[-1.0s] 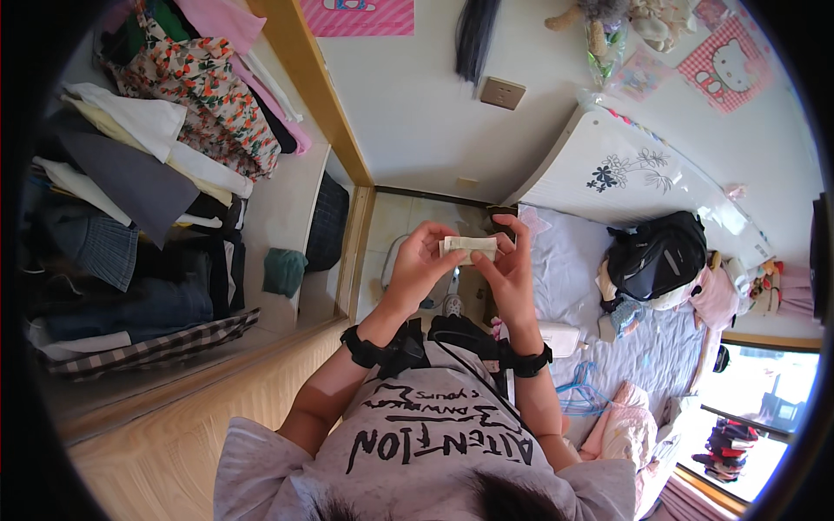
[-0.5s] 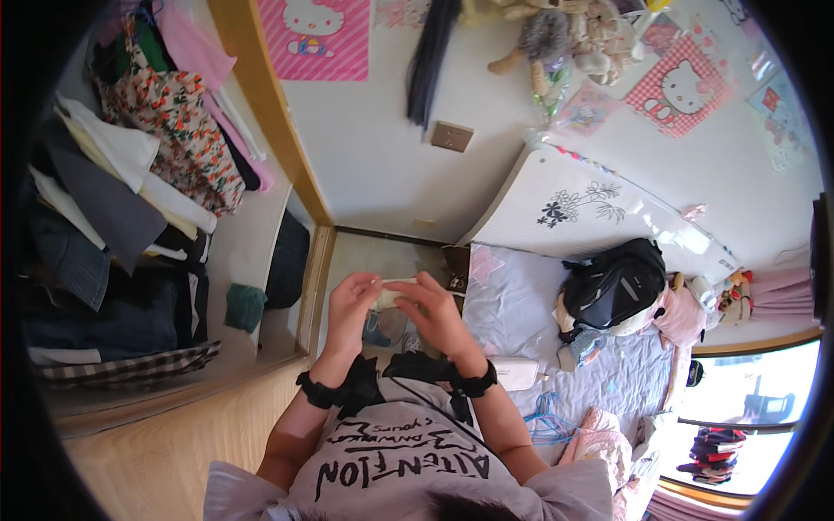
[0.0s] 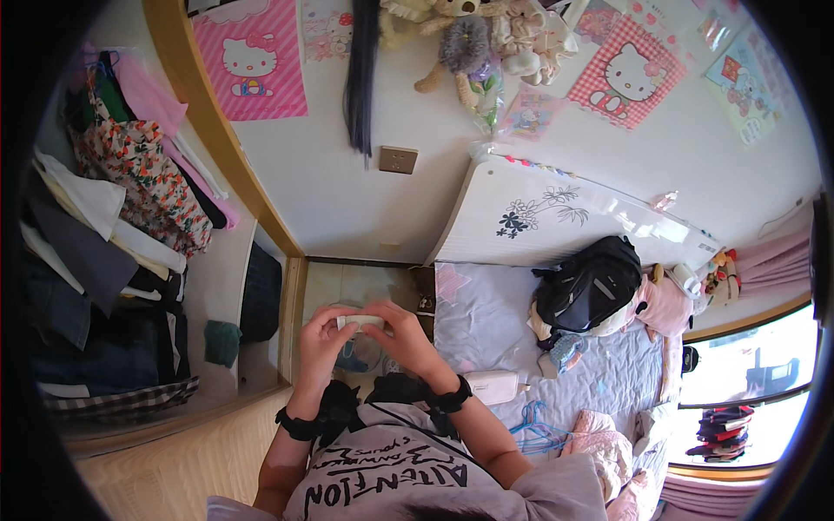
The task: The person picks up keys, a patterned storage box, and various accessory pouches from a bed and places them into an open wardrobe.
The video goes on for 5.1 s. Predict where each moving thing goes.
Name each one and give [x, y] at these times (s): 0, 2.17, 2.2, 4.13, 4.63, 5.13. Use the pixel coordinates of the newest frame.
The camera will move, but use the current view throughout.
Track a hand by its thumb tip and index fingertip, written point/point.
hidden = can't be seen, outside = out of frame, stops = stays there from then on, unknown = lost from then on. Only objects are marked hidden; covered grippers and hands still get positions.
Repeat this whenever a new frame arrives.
small cream packet: [360, 322] [176, 260] [183, 260] hidden hidden hidden
left hand: [351, 323]/[348, 312] [299, 399]/[299, 395] [311, 403]/[311, 399] unknown
right hand: [367, 326]/[364, 311] [178, 266]/[181, 269] [184, 261]/[186, 264] [161, 277]/[163, 276] [157, 274]/[160, 273] [160, 264]/[160, 265]

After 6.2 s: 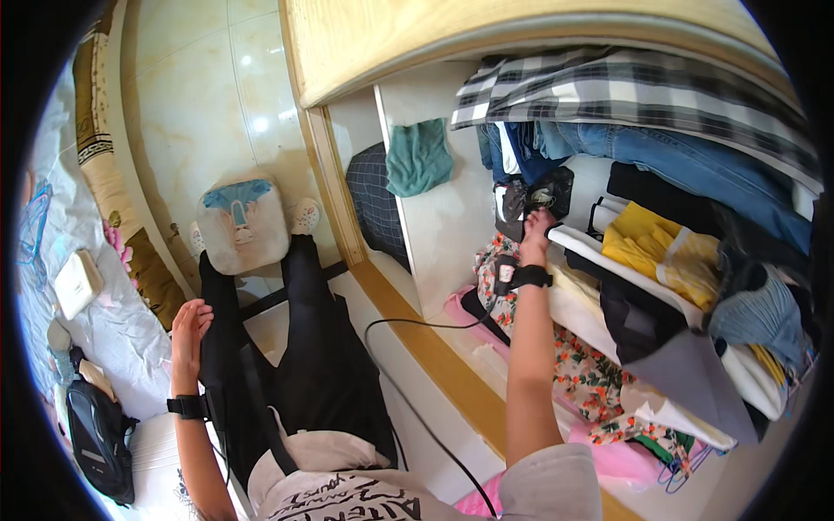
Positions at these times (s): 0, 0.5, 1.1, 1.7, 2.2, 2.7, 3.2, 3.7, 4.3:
left hand: [190, 304]/[198, 301] [256, 279]/[264, 281] [228, 300]/[233, 301] [253, 285]/[259, 289] [252, 287]/[257, 291] unknown
right hand: [538, 205]/[535, 203] [544, 194]/[542, 199] [538, 188]/[542, 193] [536, 191]/[540, 193] [538, 194]/[536, 196] [540, 203]/[538, 202] [543, 205]/[541, 206] [430, 202]/[435, 192] [198, 258]/[186, 238]

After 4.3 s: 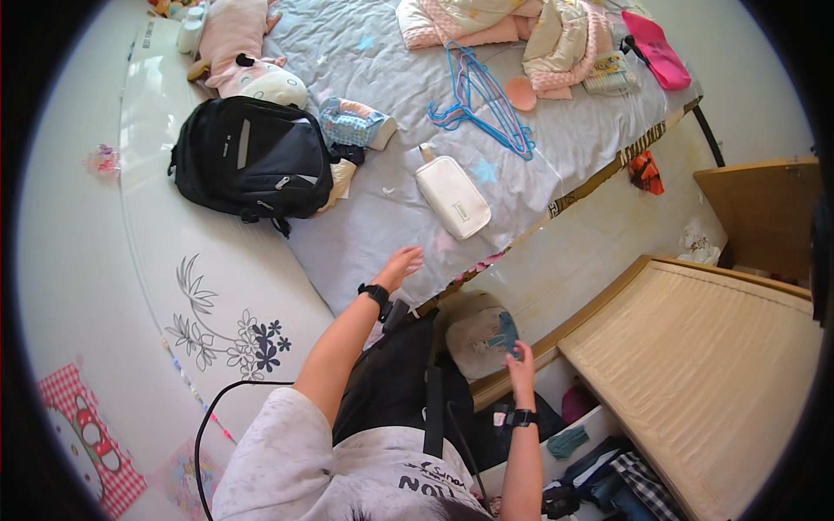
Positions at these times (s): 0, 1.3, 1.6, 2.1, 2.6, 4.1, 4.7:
white zippered pouch: [452, 197] [559, 401] [547, 438] [564, 454] [549, 448] [534, 483] [519, 472]
left hand: [416, 249]/[417, 247] [524, 412]/[553, 390] [539, 454]/[546, 431] [580, 438]/[574, 443] [554, 433]/[548, 451] [406, 330]/[400, 330] [436, 365]/[431, 367]
right hand: [506, 355]/[515, 342] [529, 433]/[571, 417] [526, 466]/[557, 454] [537, 484]/[572, 485] [509, 483]/[558, 474] [520, 486]/[527, 490] [509, 482]/[516, 487]

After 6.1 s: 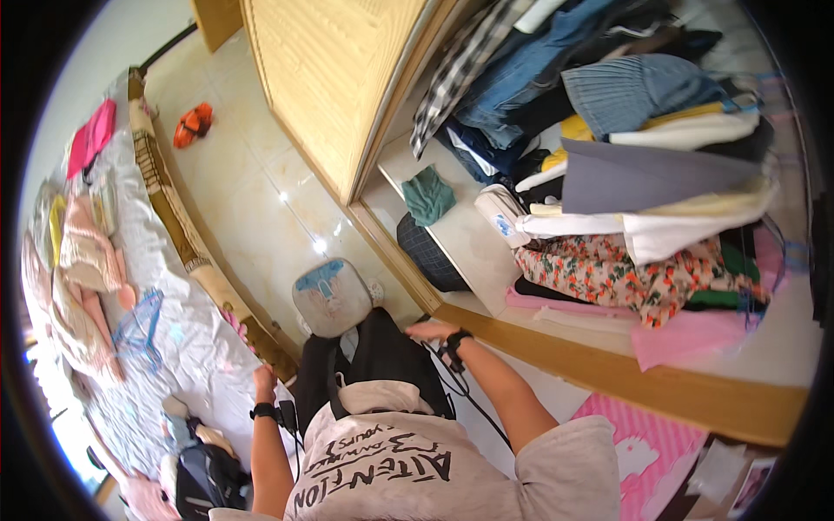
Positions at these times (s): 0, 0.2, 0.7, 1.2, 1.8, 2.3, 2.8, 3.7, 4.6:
blue gingham pouch with pink handle: [176, 422] [176, 422] [176, 422] [176, 422] [176, 422] [176, 422] [176, 422] [166, 414] [158, 353]
left hand: [271, 359]/[272, 363] [251, 354]/[252, 357] [251, 348]/[253, 349] [256, 356]/[256, 361] [273, 350]/[273, 350] [267, 368]/[270, 369] [249, 377]/[252, 374] [160, 392]/[165, 390] [189, 330]/[186, 337]
right hand: [414, 325]/[410, 332] [395, 335]/[393, 336] [393, 379]/[394, 384] [397, 346]/[400, 347] [401, 334]/[399, 331] [390, 311]/[387, 310] [377, 323]/[374, 322] [477, 320]/[477, 322] [215, 353]/[196, 329]

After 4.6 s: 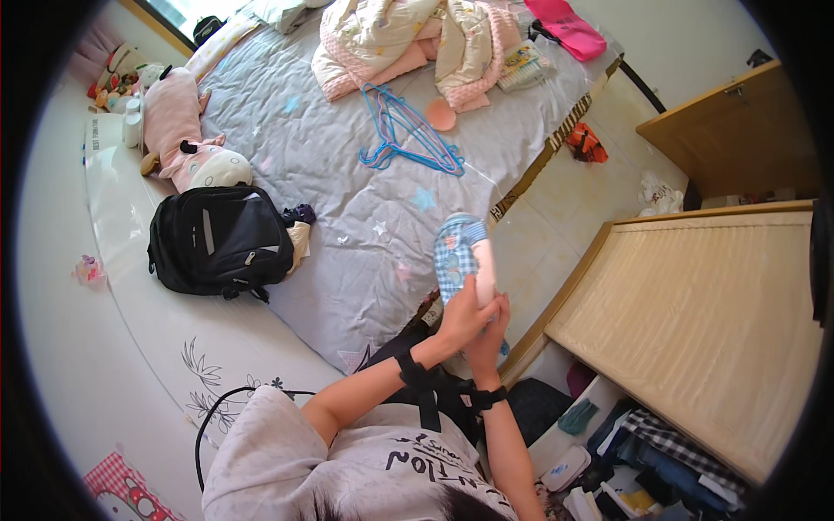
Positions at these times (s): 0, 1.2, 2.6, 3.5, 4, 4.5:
blue gingham pouch with pink handle: [464, 259] [604, 366] [611, 424] [611, 404] [606, 410] [605, 392]
left hand: [495, 297]/[476, 282] [564, 374]/[562, 327] [528, 406]/[549, 378] [535, 413]/[565, 383] [552, 409]/[574, 385] [561, 384]/[576, 370]
right hand: [464, 319]/[489, 297] [607, 431]/[644, 435] [621, 505]/[641, 487] [606, 473]/[650, 465] [566, 475]/[612, 447] [599, 448]/[624, 416]

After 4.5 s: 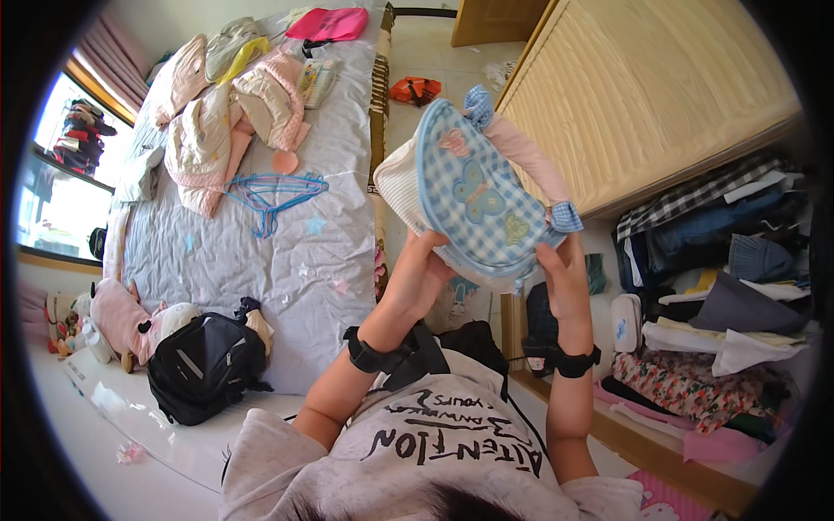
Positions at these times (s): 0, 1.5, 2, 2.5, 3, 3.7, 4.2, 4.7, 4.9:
blue gingham pouch with pink handle: [476, 195] [539, 220] [599, 286] [552, 275] [497, 255] [493, 281] [495, 299] [503, 293] [501, 326]
left hand: [435, 225]/[454, 210] [432, 236]/[428, 234] [514, 298]/[498, 281] [518, 281]/[513, 269] [486, 200]/[482, 197] [483, 276]/[483, 273] [439, 296]/[436, 297] [450, 295]/[468, 295] [480, 324]/[486, 318]
right hand: [540, 244]/[547, 206] [591, 285]/[595, 260] [658, 305]/[645, 292] [656, 287]/[657, 272] [534, 305]/[538, 287] [469, 298]/[494, 290] [488, 340]/[503, 336] [495, 358]/[518, 313] [525, 353]/[542, 301]

